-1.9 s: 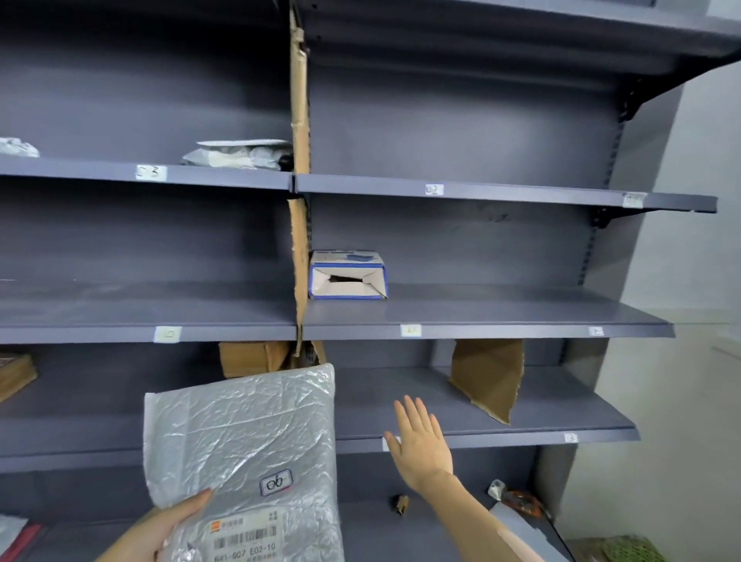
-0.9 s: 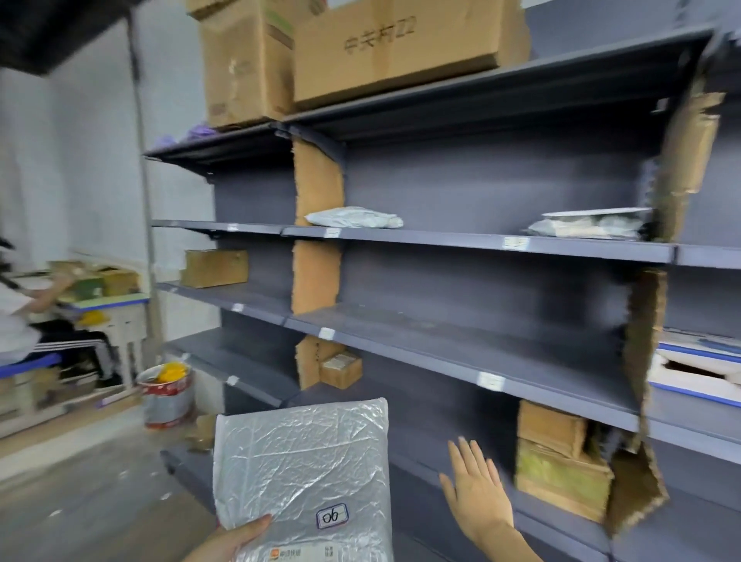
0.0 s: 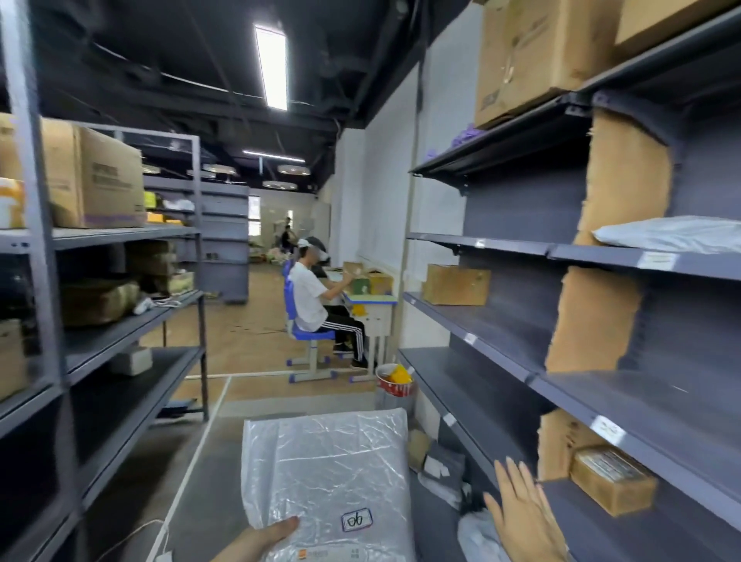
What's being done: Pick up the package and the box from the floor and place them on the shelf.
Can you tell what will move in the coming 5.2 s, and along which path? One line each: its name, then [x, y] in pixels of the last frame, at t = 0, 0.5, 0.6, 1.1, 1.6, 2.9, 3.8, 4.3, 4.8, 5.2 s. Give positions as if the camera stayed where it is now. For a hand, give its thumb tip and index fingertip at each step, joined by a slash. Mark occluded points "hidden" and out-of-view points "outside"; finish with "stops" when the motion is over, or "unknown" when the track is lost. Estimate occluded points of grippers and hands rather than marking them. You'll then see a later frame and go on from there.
large silver padded mailer marked 06: [329, 504] [318, 404] [317, 392] [312, 346] [342, 312] [402, 234] [416, 232] [406, 227] [431, 228] [432, 228]

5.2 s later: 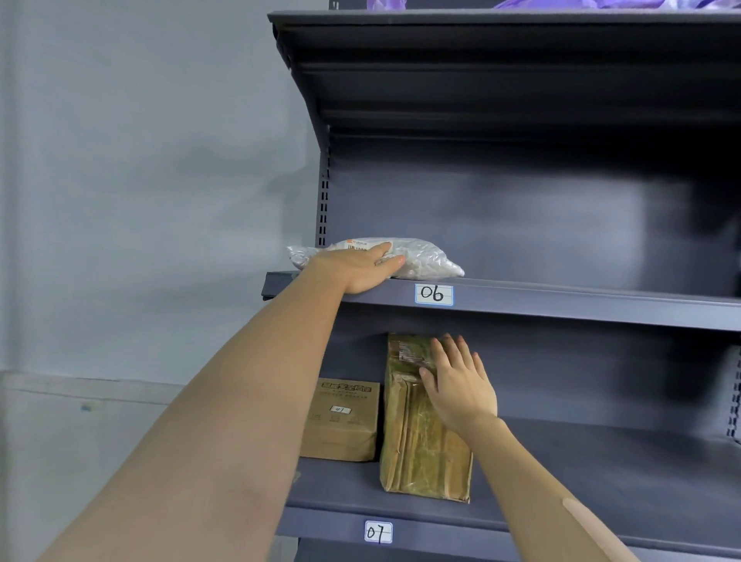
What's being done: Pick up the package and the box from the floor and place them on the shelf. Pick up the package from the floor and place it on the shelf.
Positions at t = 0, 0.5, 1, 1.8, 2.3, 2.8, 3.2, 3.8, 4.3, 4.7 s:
left hand: [400, 255]/[387, 240] [424, 274]/[423, 233] [698, 492]/[694, 428] unknown
right hand: [423, 360]/[433, 330] [453, 379]/[466, 346] [732, 514]/outside unknown

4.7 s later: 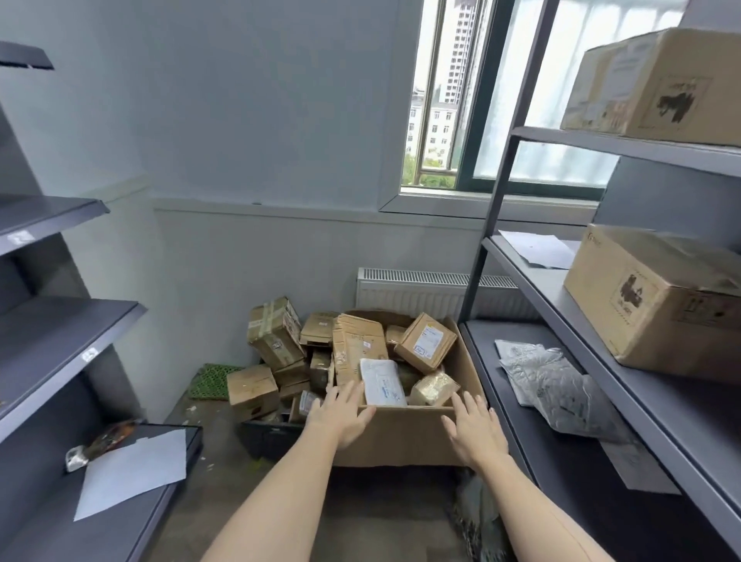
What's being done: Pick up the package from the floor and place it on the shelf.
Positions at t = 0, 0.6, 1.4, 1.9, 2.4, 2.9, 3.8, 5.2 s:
flat white padded mailer marked 05: [382, 385] [382, 385] [382, 385] [382, 385] [382, 365] [389, 335] [382, 353] [372, 304]
small crumpled gray plastic package: hidden [404, 411] [404, 411] [404, 411] [404, 411] [404, 411] [401, 419] [447, 354]
left hand: [372, 402]/[361, 376] [366, 322]/[359, 311] [378, 355]/[368, 351] [380, 374]/[375, 360] [373, 347]/[377, 355] [372, 326]/[360, 314] [365, 363]/[366, 363] [358, 318]/[358, 318]
right hand: [444, 410]/[453, 385] [427, 336]/[435, 324] [426, 360]/[426, 354] [420, 388]/[422, 393] [410, 364]/[408, 352] [407, 344]/[408, 348] [416, 405]/[423, 418] [460, 350]/[460, 363]

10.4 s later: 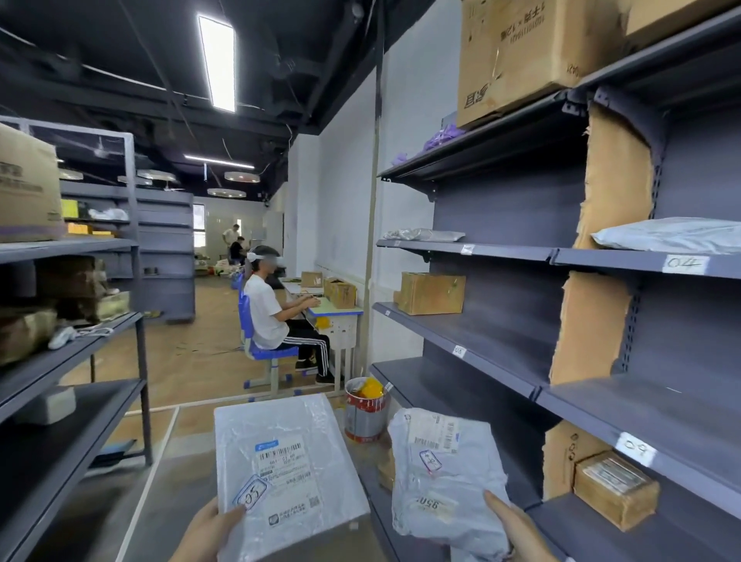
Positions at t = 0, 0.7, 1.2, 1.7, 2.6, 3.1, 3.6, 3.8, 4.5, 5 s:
flat white padded mailer marked 05: hidden [321, 389] [337, 332] [387, 319] [446, 312] [454, 304] [459, 303] [461, 304] [446, 301] [391, 279]
small crumpled gray plastic package: hidden [425, 396] [427, 357] [484, 329] [543, 351] [556, 362] [567, 366] [567, 365] [542, 351] [547, 352]

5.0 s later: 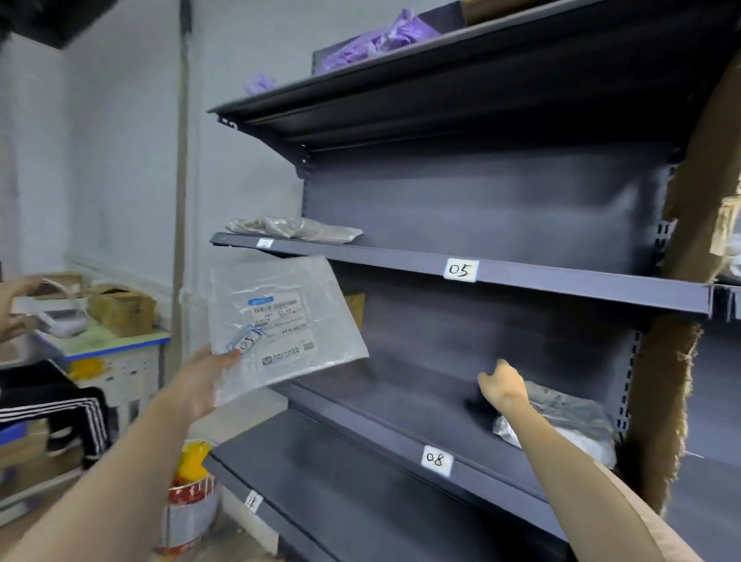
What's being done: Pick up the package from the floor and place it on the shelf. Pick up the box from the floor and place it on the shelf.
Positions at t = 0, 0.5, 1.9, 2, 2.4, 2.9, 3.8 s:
flat white padded mailer marked 05: [281, 324] [480, 202] [585, 255] [585, 256] [553, 267] [553, 267] hidden
left hand: [239, 356]/[243, 348] [428, 225]/[433, 216] [631, 246]/[612, 274] [630, 243]/[610, 276] [605, 237]/[599, 249] [557, 359]/[580, 346] unknown
right hand: [484, 377]/[495, 376] [510, 370]/[524, 359] [569, 376]/[589, 357] [575, 378]/[592, 359] [573, 379]/[601, 366] [574, 404]/[611, 381] unknown

